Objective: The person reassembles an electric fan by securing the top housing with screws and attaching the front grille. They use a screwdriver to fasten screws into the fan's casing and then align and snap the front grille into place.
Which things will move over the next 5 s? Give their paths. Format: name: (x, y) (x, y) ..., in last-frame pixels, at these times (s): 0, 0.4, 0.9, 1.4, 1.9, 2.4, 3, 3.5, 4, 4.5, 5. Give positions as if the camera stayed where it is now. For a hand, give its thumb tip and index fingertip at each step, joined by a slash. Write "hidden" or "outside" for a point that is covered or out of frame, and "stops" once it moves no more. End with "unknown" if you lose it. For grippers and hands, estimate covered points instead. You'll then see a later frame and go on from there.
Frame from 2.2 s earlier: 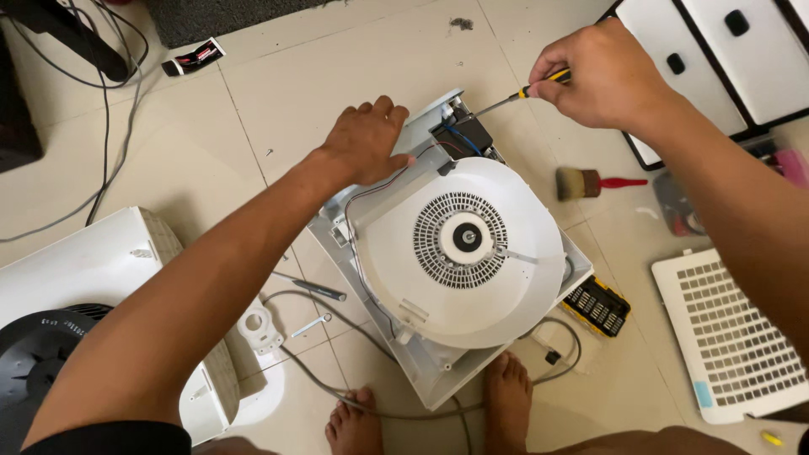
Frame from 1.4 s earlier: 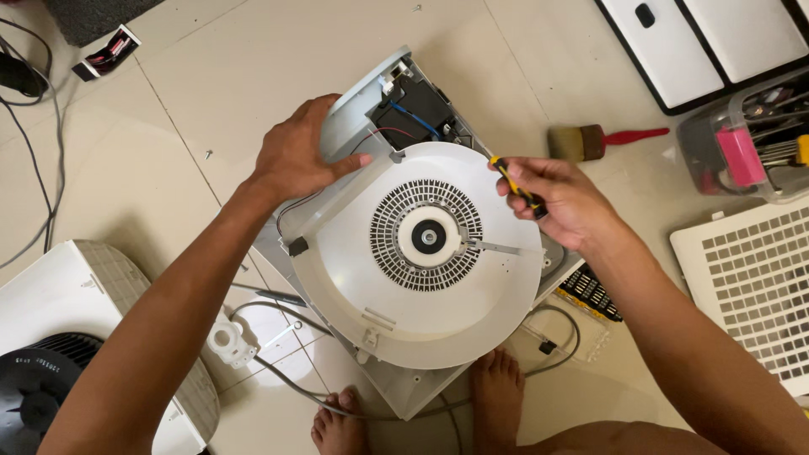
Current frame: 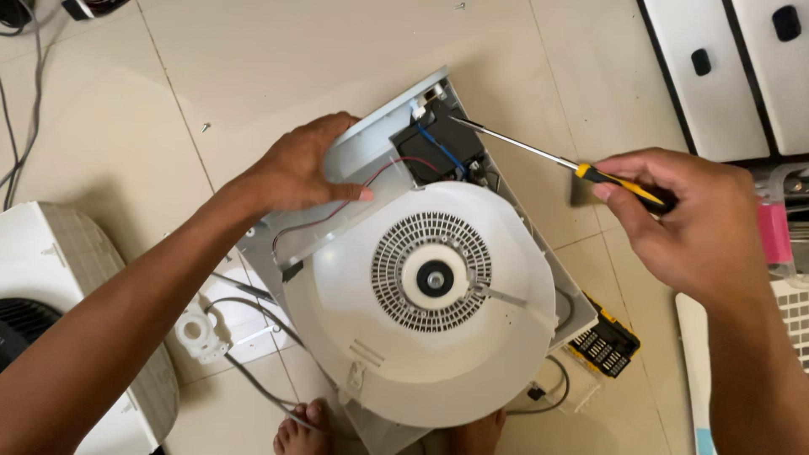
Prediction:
yellow and black screwdriver: (579, 169) (553, 112) (527, 99) (522, 101) (463, 71) (455, 86) (462, 93) (465, 79) (449, 89) (462, 83) (456, 81)
white fan housing with motor: (417, 268) (420, 261) (422, 256) (420, 257) (414, 248) (409, 254) (409, 270) (416, 261) stops
right hand: (598, 185)/(599, 166) (576, 123)/(575, 105) (544, 112)/(538, 98) (544, 112)/(537, 99) (472, 63)/(491, 53) (495, 69)/(497, 71) (487, 83)/(501, 79) (499, 63)/(503, 67) (465, 73)/(485, 61) (504, 60)/(502, 62) (498, 56)/(501, 59)

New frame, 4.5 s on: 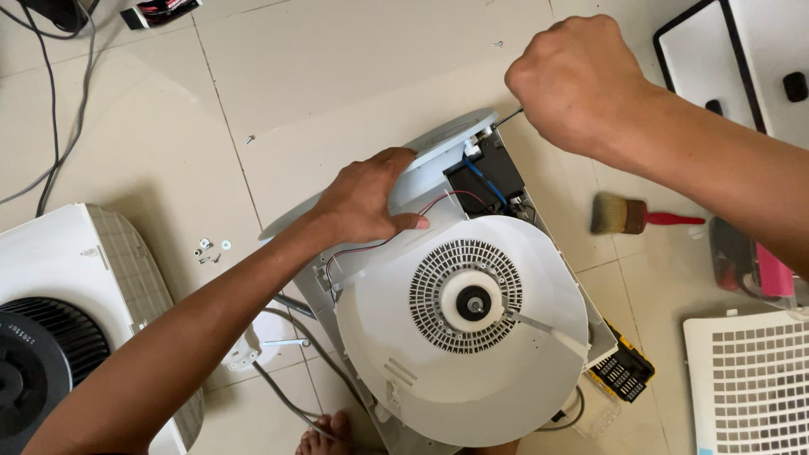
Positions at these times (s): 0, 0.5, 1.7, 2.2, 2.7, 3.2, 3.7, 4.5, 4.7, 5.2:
yellow and black screwdriver: (514, 114) (509, 111) (505, 107) (514, 96) (524, 99) stops
right hand: (560, 96)/(556, 97) (554, 92)/(555, 94) (488, 83)/(526, 60) (509, 68)/(538, 47) (516, 68)/(547, 51) (527, 75)/(544, 65) (528, 92)/(533, 68) (523, 77)/(548, 66) (530, 70)/(541, 65) (531, 77)/(544, 71)

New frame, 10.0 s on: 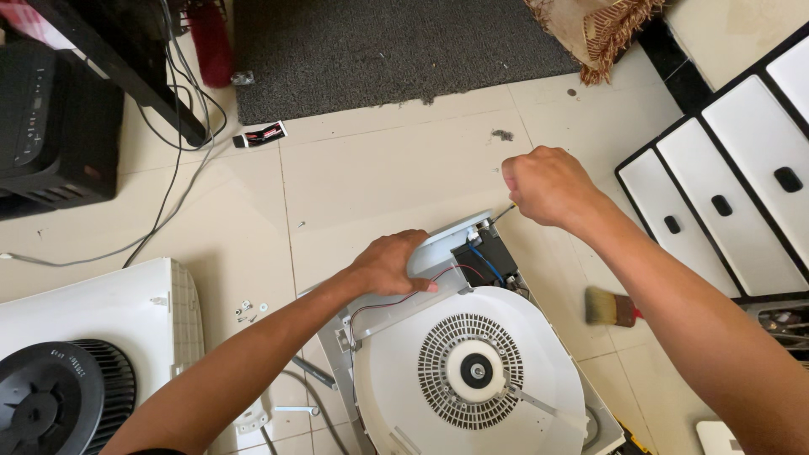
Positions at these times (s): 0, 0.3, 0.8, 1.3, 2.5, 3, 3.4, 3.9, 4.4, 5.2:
yellow and black screwdriver: (511, 207) (512, 210) (510, 209) (512, 210) (497, 208) (495, 211) (499, 206) (535, 211) (560, 214) (529, 214)
white fan housing with motor: (460, 354) (460, 354) (460, 355) (461, 355) (457, 357) (447, 377) (439, 358) (436, 348) (437, 346) (442, 358)
left hand: (432, 293)/(425, 248) (433, 293)/(425, 246) (432, 293)/(424, 247) (432, 293)/(424, 245) (439, 275)/(431, 229) (469, 237)/(476, 221) (466, 222)/(469, 208) (462, 211)/(463, 203) (470, 218)/(466, 208) (383, 229)/(385, 223)
right hand: (516, 196)/(521, 190) (513, 194)/(531, 192) (511, 196)/(530, 194) (511, 193)/(531, 193) (495, 199)/(514, 188) (481, 192)/(503, 179) (502, 199)/(511, 186) (543, 202)/(553, 196) (571, 201)/(583, 196) (553, 197)/(564, 201)

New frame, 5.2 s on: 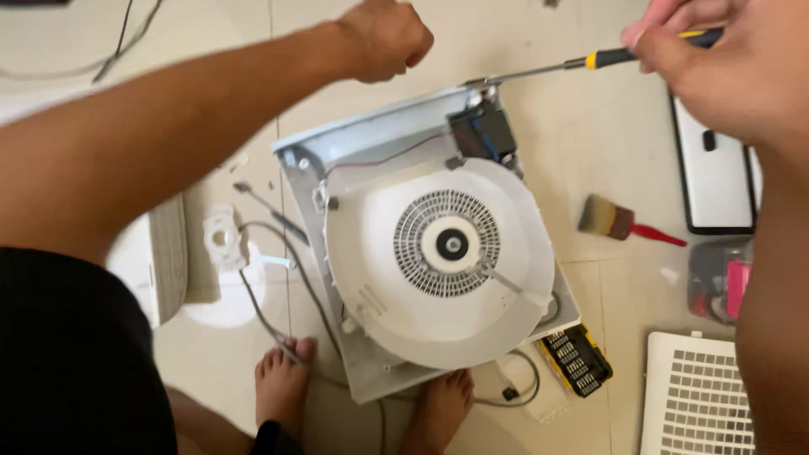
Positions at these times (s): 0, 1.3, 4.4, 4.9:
yellow and black screwdriver: (592, 61) (525, 116) hidden (308, 106)
white fan housing with motor: (432, 240) (432, 240) (424, 215) (404, 210)
left hand: (401, 73)/(405, 65) (315, 72)/(311, 64) (349, 127)/(364, 119) (340, 118)/(363, 124)
right hand: (634, 38)/(645, 47) (547, 147)/(537, 126) unknown

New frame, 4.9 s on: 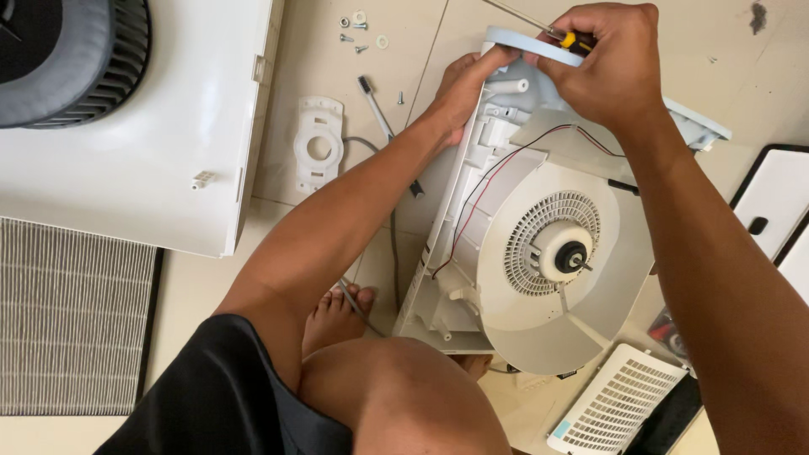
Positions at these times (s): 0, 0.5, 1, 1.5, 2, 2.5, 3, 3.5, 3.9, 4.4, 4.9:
yellow and black screwdriver: (556, 34) (756, 179) (658, 222) (662, 278) (662, 278) (662, 278) hidden hidden hidden hidden hidden
white fan housing with motor: (550, 215) (540, 230) (551, 226) (587, 158) (717, 149) (661, 159) (641, 175) (649, 205) (655, 212) (666, 217) (648, 212)
left hand: (510, 47)/(512, 64) (489, 59)/(504, 65) (528, 98)/(477, 74) (591, 80)/outside (685, 13)/outside outside outside outside outside outside outside
right hand: (531, 56)/(545, 45) (732, 192)/(723, 190) (646, 220)/(641, 223) (736, 186)/(675, 172) outside/(758, 164) outside/(736, 185) outside/(749, 232) (791, 316)/(788, 272) (771, 321)/(787, 267) (780, 370)/outside (773, 390)/(808, 309)

